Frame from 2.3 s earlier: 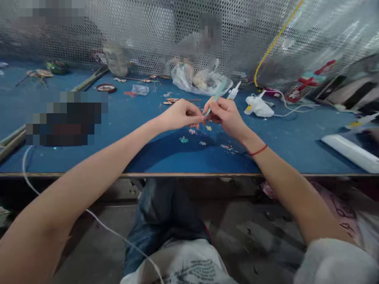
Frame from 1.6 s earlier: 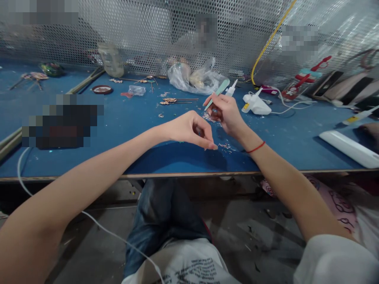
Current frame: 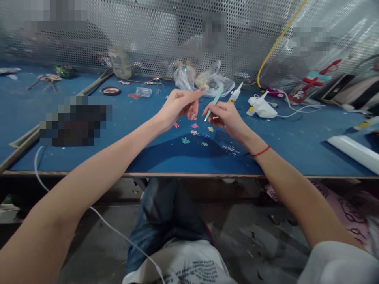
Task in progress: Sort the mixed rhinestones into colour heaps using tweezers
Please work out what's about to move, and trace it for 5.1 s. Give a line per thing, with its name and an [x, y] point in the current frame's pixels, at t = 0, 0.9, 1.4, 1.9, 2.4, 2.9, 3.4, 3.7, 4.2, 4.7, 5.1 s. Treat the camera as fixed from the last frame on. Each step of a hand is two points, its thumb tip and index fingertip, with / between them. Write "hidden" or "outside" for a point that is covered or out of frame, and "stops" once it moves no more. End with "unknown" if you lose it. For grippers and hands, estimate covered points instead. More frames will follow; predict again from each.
mint green tweezers: [214, 103] [183, 126] [182, 130] [183, 128] [181, 124] [177, 123] [177, 124] [179, 119] stops
left hand: [210, 87]/[191, 114] [158, 75]/[164, 91] [159, 78]/[167, 93] [160, 81]/[167, 94] [161, 82]/[167, 94] [162, 83]/[168, 94] [161, 76]/[168, 92] [160, 81]/[167, 93] [162, 81]/[169, 93] stops
right hand: [206, 101]/[204, 115] [177, 133]/[176, 137] [177, 133]/[176, 139] [177, 131]/[176, 136] [175, 131]/[177, 134] [174, 132]/[180, 137] [173, 131]/[177, 136] [174, 126]/[177, 132] [172, 126]/[174, 129] [173, 128]/[175, 133] [173, 126]/[177, 133]

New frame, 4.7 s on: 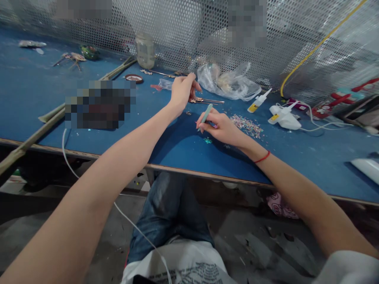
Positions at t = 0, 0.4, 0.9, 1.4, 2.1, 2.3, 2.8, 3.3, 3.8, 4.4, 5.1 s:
mint green tweezers: [205, 118] [207, 116] [203, 121] [202, 119] [204, 118] [205, 117] [203, 119] [203, 115] [206, 113] [205, 118] [201, 124]
left hand: [194, 75]/[199, 88] [193, 74]/[199, 90] [195, 75]/[200, 91] [195, 75]/[198, 91] [194, 75]/[199, 91] [194, 74]/[199, 91] [195, 79]/[198, 93] [196, 77]/[200, 91] [195, 78]/[198, 92] [195, 76]/[199, 91] [200, 83]/[205, 97]
right hand: [199, 124]/[199, 130] [200, 123]/[201, 130] [199, 128]/[199, 134] [197, 127]/[198, 133] [199, 126]/[200, 132] [199, 126]/[200, 131] [199, 127]/[198, 133] [199, 125]/[199, 131] [200, 121]/[199, 127] [198, 126]/[206, 132] [196, 129]/[207, 137]

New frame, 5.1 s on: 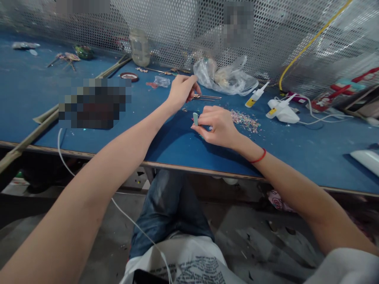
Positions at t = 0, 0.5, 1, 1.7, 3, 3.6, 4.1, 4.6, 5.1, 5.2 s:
mint green tweezers: [196, 121] [203, 116] [202, 120] [202, 116] [238, 87] [248, 82] [274, 71] [241, 86] [237, 107] [237, 112]
left hand: [195, 79]/[199, 93] [194, 78]/[199, 93] [195, 78]/[200, 93] [195, 78]/[199, 93] [218, 101]/[227, 104] [218, 100]/[226, 97] [263, 155]/[262, 159] [259, 215]/[241, 203] [231, 105]/[218, 121] [214, 97]/[206, 113]
right hand: [192, 126]/[203, 134] [195, 123]/[199, 129] [195, 126]/[198, 131] [195, 124]/[204, 131] [225, 89]/[229, 104] [236, 80]/[229, 95] [263, 57]/[248, 78] [229, 85]/[224, 96] [224, 118]/[228, 118] [224, 122]/[226, 122]

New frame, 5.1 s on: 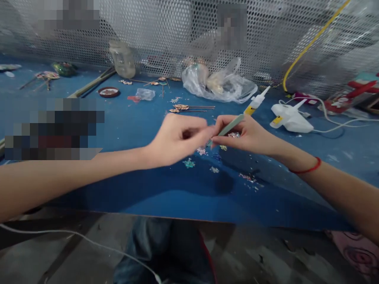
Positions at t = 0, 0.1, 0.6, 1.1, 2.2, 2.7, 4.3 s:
mint green tweezers: [227, 129] [228, 136] [237, 164] [235, 167] [225, 162] [228, 169] [230, 156]
left hand: [215, 131]/[200, 153] [195, 118]/[186, 139] [182, 116]/[179, 135] [189, 122]/[181, 142] stops
right hand: [210, 145]/[216, 142] [211, 150]/[215, 148] [221, 164]/[219, 166] [218, 167]/[211, 167] [209, 164]/[204, 169] [210, 167]/[202, 172] [210, 159]/[208, 165]

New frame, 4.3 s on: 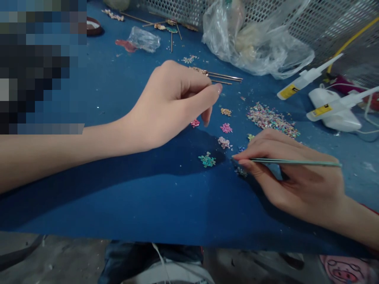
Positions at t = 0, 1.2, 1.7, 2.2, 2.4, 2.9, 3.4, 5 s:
mint green tweezers: [285, 162] hidden outside [326, 157] [317, 140] [283, 172] [286, 181] [280, 196]
left hand: [220, 88]/[206, 127] outside outside outside/[194, 269] [233, 135]/[181, 158] [194, 108]/[160, 125] [189, 121]/[161, 137] [190, 123]/[158, 138]

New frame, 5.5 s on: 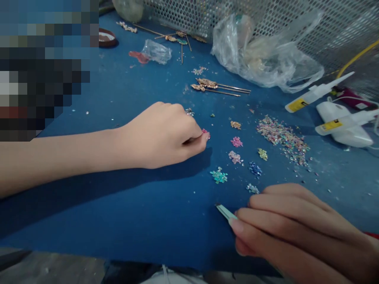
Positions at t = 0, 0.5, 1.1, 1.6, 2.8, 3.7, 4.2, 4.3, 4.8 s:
mint green tweezers: hidden hidden [205, 124] [188, 128] [193, 132] [187, 129] [193, 123] [195, 130] [200, 145]
left hand: [203, 132]/[172, 147] [175, 74]/[163, 99] [172, 59]/[165, 99] [174, 64]/[171, 104] [180, 64]/[174, 109] stops

